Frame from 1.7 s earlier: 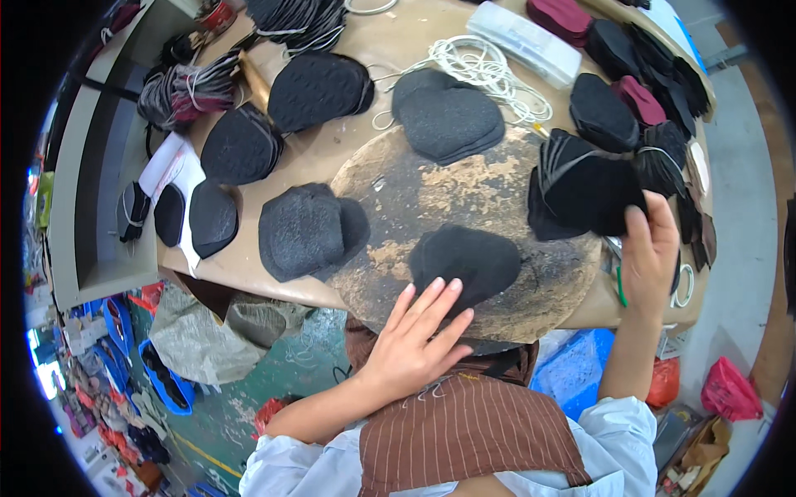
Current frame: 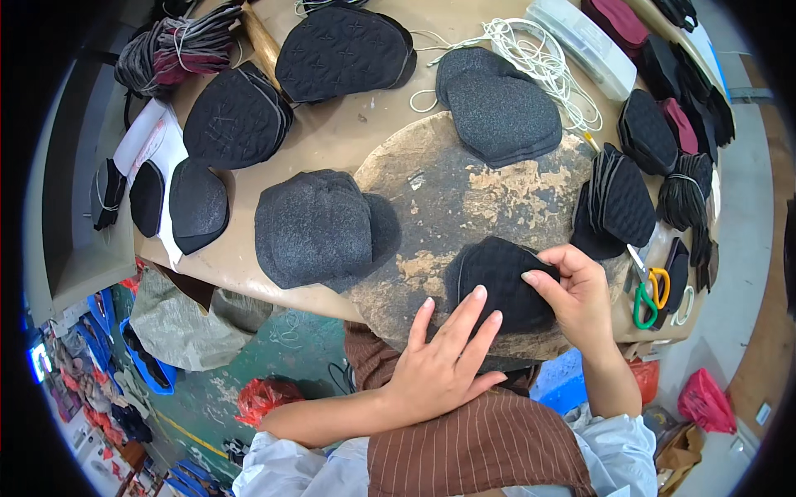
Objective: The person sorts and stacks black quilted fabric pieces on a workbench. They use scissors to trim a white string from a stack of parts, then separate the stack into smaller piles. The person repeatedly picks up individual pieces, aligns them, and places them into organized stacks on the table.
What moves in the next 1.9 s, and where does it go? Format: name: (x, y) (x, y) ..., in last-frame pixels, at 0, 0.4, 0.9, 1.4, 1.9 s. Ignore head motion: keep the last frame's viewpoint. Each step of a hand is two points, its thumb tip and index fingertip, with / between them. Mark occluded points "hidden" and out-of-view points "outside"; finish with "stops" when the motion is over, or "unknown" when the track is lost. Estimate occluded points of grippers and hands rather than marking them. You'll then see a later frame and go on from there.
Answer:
black quilted fabric piece: (507, 283) (503, 276) (558, 317) stops
black quilted fabric piece: (628, 200) (628, 200) (628, 200) (620, 195) (502, 270)
dark grey padding piece: (455, 276) (448, 270) (478, 234) (452, 246) (452, 246)
left hand: (495, 380)/(494, 320) (505, 358)/(511, 301) (470, 337)/(479, 274) (452, 355)/(466, 305) (454, 367)/(452, 325)
right hand: (527, 278)/(532, 262) (530, 264)/(544, 257) (606, 282)/(622, 260) (625, 221)/(649, 198) (529, 258)/(535, 242)

